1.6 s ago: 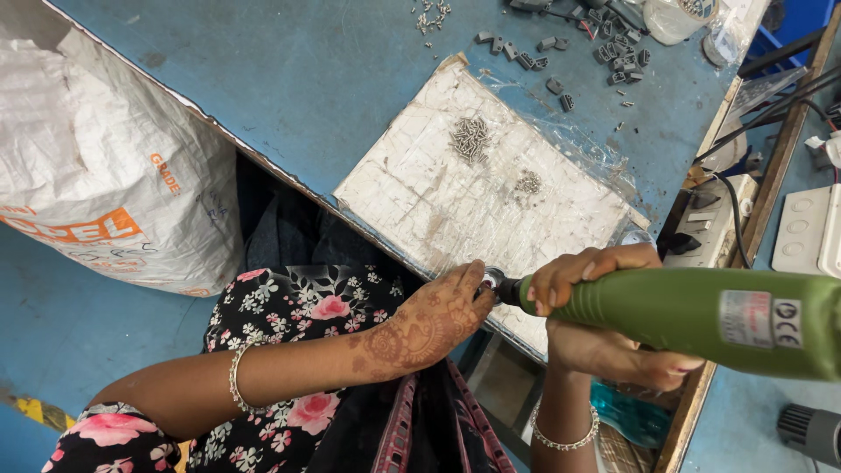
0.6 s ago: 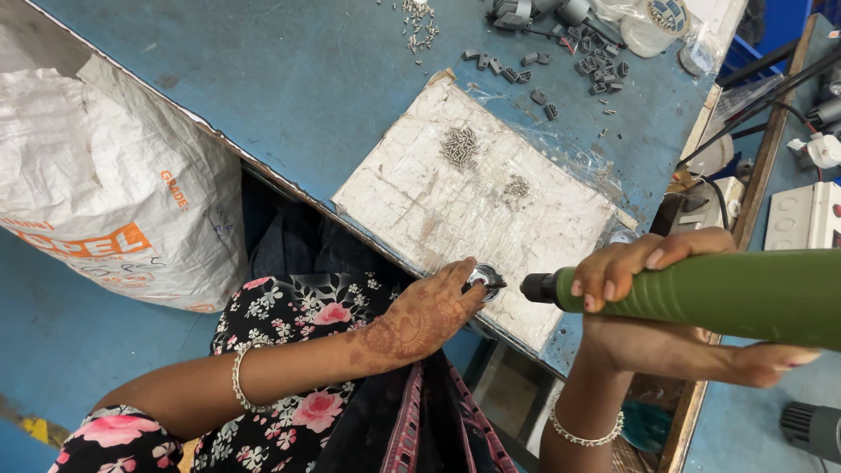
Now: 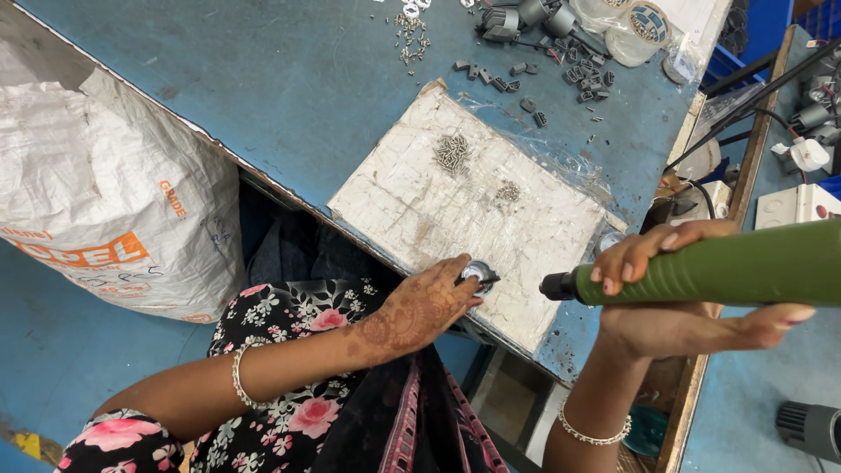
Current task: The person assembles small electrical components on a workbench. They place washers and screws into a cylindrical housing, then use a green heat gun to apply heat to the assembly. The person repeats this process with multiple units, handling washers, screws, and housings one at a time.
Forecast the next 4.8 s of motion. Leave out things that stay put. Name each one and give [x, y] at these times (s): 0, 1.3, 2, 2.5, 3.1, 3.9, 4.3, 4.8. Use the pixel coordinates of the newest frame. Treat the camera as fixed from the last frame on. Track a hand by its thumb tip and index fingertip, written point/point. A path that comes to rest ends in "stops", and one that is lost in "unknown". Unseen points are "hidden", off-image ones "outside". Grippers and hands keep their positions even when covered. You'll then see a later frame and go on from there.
green electric screwdriver: [710, 272] outside outside outside outside outside outside outside
dark cylindrical lamp housing with cable: [476, 277] [477, 262] [472, 257] [476, 269] [469, 258] [455, 260] stops
dark screwdriver bit: [490, 279] hidden [486, 248] [495, 267] hidden hidden hidden hidden
left hand: [477, 305]/[472, 279] [475, 247]/[477, 239] [492, 283]/[497, 242] [489, 297]/[505, 221] [476, 286]/[489, 229] [523, 237]/[544, 178] [685, 229]/[758, 225] [710, 279]/[739, 291]
right hand: [790, 338]/[671, 268] outside/[739, 259] outside/[798, 228] [489, 269]/[492, 257] [550, 270]/[533, 253] [672, 234]/[679, 229] [675, 249]/[676, 227] [613, 335]/[604, 314]

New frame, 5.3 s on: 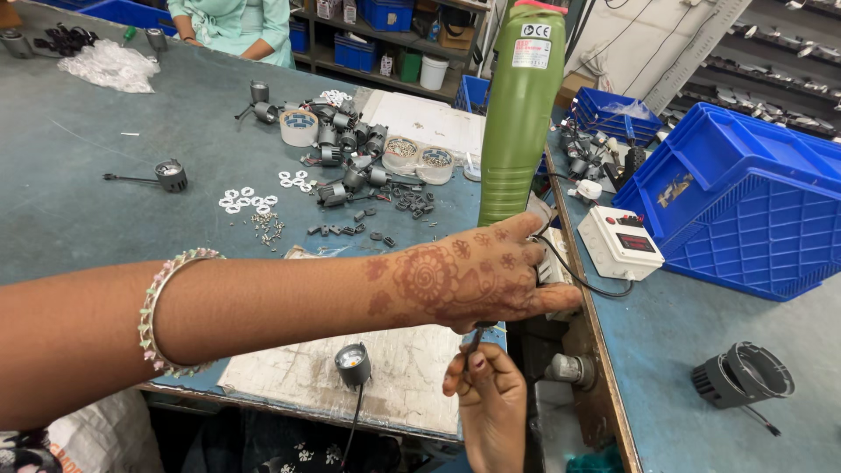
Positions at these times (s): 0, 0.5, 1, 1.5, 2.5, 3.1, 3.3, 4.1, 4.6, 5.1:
green electric screwdriver: [516, 145] [514, 141] [523, 159] [505, 151] [489, 151] [485, 148] [485, 147] [489, 137] [547, 138] [494, 152]
dark screwdriver bit: [474, 343] [483, 344] [478, 345] [474, 341] [464, 331] [466, 332] [466, 332] [471, 323] [466, 321] [468, 329]
left hand: [506, 313]/[581, 295] [478, 315]/[578, 296] [525, 321]/[566, 313] [526, 302]/[557, 298] [485, 290]/[555, 273] [456, 304]/[546, 273] [453, 313]/[553, 270] [505, 289]/[548, 270] [481, 280]/[499, 256] [492, 293]/[518, 273]
right hand: [481, 356]/[464, 352] [486, 362]/[474, 353] [487, 352]/[479, 344] [474, 344]/[474, 336] [477, 349]/[472, 348] [474, 350]/[469, 334] [474, 352]/[469, 336] [478, 335]/[493, 317] stops

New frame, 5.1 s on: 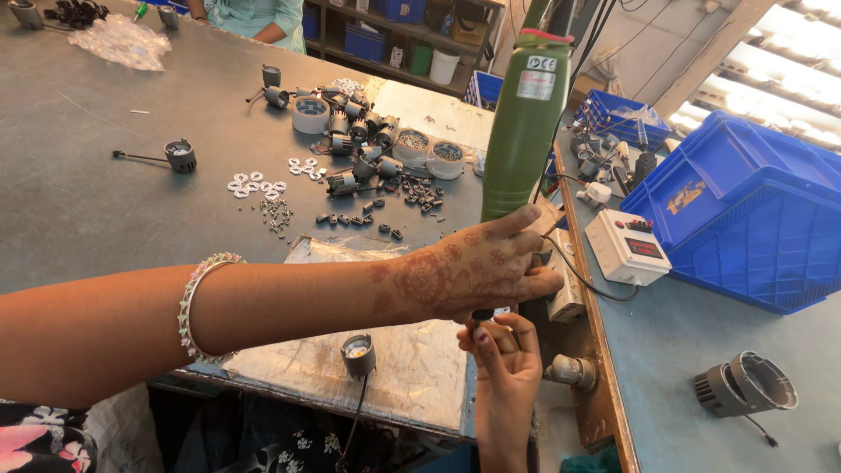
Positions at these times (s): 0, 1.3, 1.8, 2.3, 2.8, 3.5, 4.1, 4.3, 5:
green electric screwdriver: [519, 151] [564, 287] [588, 298] [582, 231] [576, 169] stops
dark cylindrical lamp housing with cable: [357, 355] [357, 355] [357, 355] [357, 355] [370, 345] [372, 351] [396, 375] [400, 375] [403, 383]
dark screwdriver bit: [476, 327] hidden hidden [500, 311] [471, 240] stops
left hand: [503, 293]/[532, 273] outside outside [362, 356]/[347, 302] [386, 367]/[349, 308] [385, 373]/[350, 317] [385, 398]/[397, 346] [385, 395]/[399, 347] [391, 404]/[395, 371]
right hand: [483, 336]/[496, 319] [605, 317]/[550, 297] [626, 337]/[564, 308] [628, 257]/[550, 249] [562, 255]/[563, 237] [539, 280]/[548, 260] [415, 406]/[416, 347] [397, 401]/[402, 345] [393, 406]/[413, 364]

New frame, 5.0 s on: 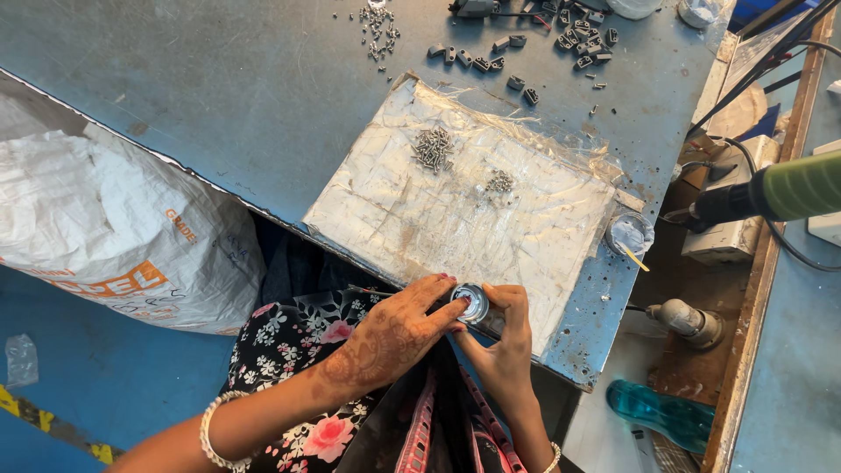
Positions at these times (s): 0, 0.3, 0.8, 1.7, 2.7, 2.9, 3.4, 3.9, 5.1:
green electric screwdriver: [795, 189] [795, 189] [795, 189] [795, 189] [795, 189] [795, 189] [795, 189] [795, 189] [631, 286]
dark screwdriver bit: [675, 217] [675, 217] [675, 217] [675, 217] [675, 217] [675, 217] [675, 217] [675, 217] [428, 286]
tiny silver screw: hidden hidden hidden [486, 183] [484, 291] [473, 297] [465, 296] hidden hidden
right hand: [451, 323]/[484, 289] [450, 324]/[484, 291] [445, 327]/[480, 294] [492, 189]/[488, 181] [485, 297]/[483, 288] [479, 305]/[473, 293] [474, 307]/[464, 290] [685, 318]/[710, 274] [722, 398]/[581, 278]

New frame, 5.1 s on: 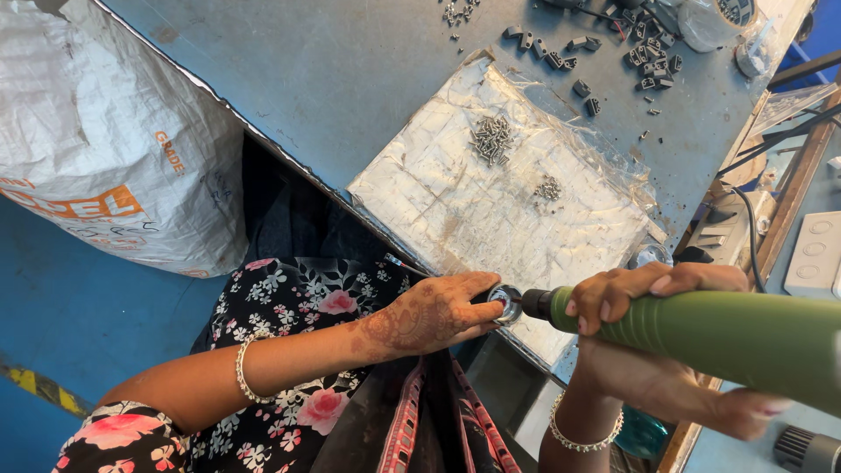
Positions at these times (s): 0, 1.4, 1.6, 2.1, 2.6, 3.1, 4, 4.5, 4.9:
green electric screwdriver: [710, 332] [698, 322] [704, 312] [719, 318] [719, 348] [707, 348] [813, 380] outside outside
dark cylindrical lamp housing with cable: [501, 304] [502, 304] [500, 302] [493, 297] [493, 296] [494, 300] [494, 301] [502, 315] [529, 356]
dark screwdriver bit: [515, 300] hidden hidden hidden [503, 308] [501, 309] [568, 329] outside outside
left hand: [488, 329]/[494, 307] [486, 329]/[494, 306] [485, 330]/[492, 306] [492, 326]/[507, 273] [494, 327]/[508, 275] [493, 327]/[510, 274] [488, 328]/[507, 275] [497, 344]/[517, 289] [537, 407]/[545, 335]
right hand: [781, 451]/[650, 313] [742, 409]/[623, 289] [749, 397]/[630, 288] [760, 403]/[646, 289] [770, 434]/[646, 319] [773, 429]/[638, 319] outside/[766, 313] [766, 405]/[778, 371] [497, 367]/[508, 335]

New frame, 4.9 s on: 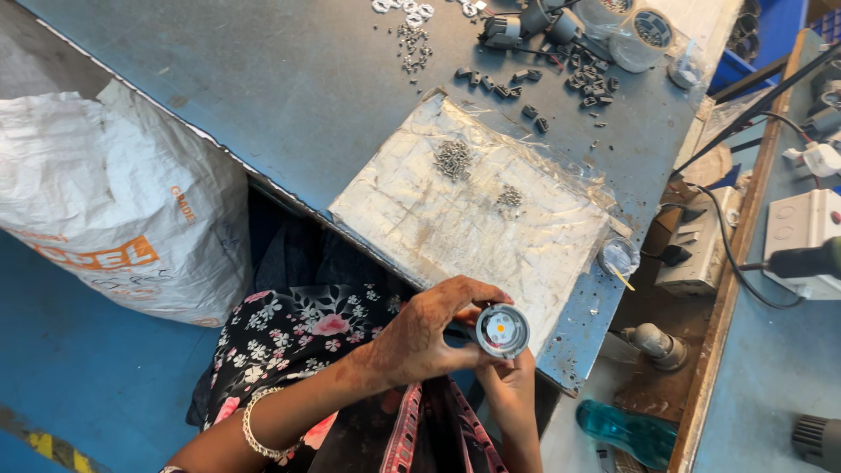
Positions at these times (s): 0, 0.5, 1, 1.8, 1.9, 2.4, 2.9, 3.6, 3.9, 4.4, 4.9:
dark cylindrical lamp housing with cable: [501, 331] [513, 339] [511, 340] [492, 306] [493, 309] [503, 291] [491, 272] stops
small dark gray bracket: [541, 125] [541, 125] [541, 125] [541, 125] [541, 125] [541, 125] [541, 125] [541, 125] [541, 125] [551, 152] [507, 284]
left hand: [502, 362]/[503, 298] [521, 387]/[529, 305] [517, 377]/[526, 307] [501, 272]/[483, 309] [502, 271]/[484, 314] [514, 320]/[502, 279] [496, 299]/[502, 255] [505, 297]/[502, 264] [499, 308]/[507, 265] [489, 314]/[509, 262] [488, 308]/[512, 254]
right hand: [478, 353]/[487, 323] [497, 360]/[494, 342] [503, 361]/[495, 337] [514, 323]/[514, 303] [508, 319]/[513, 297] [531, 302]/[536, 290] [500, 306]/[508, 299] [532, 302]/[532, 287] [563, 140]/[571, 132] [555, 162]/[559, 154] [510, 297]/[513, 279]

